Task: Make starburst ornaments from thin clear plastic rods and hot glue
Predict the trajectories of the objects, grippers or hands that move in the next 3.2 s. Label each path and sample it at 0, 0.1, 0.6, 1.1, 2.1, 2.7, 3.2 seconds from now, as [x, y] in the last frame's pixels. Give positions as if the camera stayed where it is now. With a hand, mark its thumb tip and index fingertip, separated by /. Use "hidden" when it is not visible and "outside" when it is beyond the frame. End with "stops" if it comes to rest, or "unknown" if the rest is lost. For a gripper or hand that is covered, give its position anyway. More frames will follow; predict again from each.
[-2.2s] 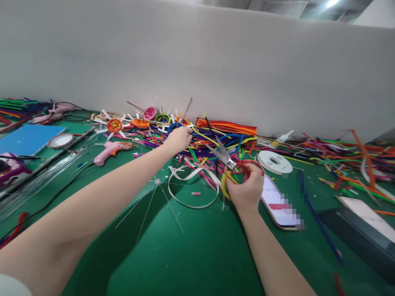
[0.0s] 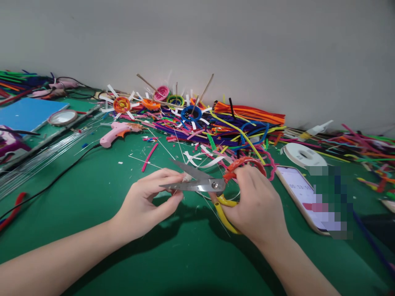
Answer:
scissors with red and yellow handles: [215, 186] [215, 185] [218, 184] [220, 183] [217, 181] [235, 166] [249, 161]
clear plastic rod starburst: [186, 178] [186, 177] [187, 175] [184, 173] [180, 168] [178, 165] [178, 165]
left hand: [180, 194]/[191, 180] [180, 194]/[191, 190] [179, 194]/[187, 198] [175, 189]/[188, 191] [176, 183]/[186, 190] [176, 175]/[181, 166] [176, 176]/[181, 168]
right hand: [214, 186]/[227, 179] [215, 186]/[227, 181] [215, 185]/[229, 174] [217, 184]/[232, 177] [222, 182]/[230, 186] [224, 169]/[242, 181] [231, 164]/[249, 170]

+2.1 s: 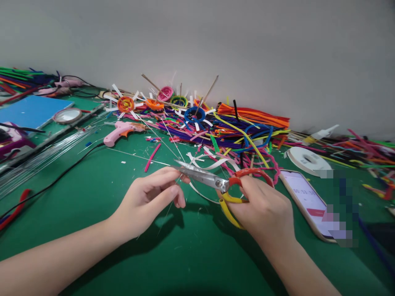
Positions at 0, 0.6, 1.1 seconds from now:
scissors with red and yellow handles: [221, 184] [240, 170] [253, 165]
left hand: [180, 185]/[190, 192] [180, 177]/[185, 168] [180, 178]/[185, 170]
right hand: [226, 185]/[234, 189] [228, 172]/[246, 185] [235, 167]/[254, 173]

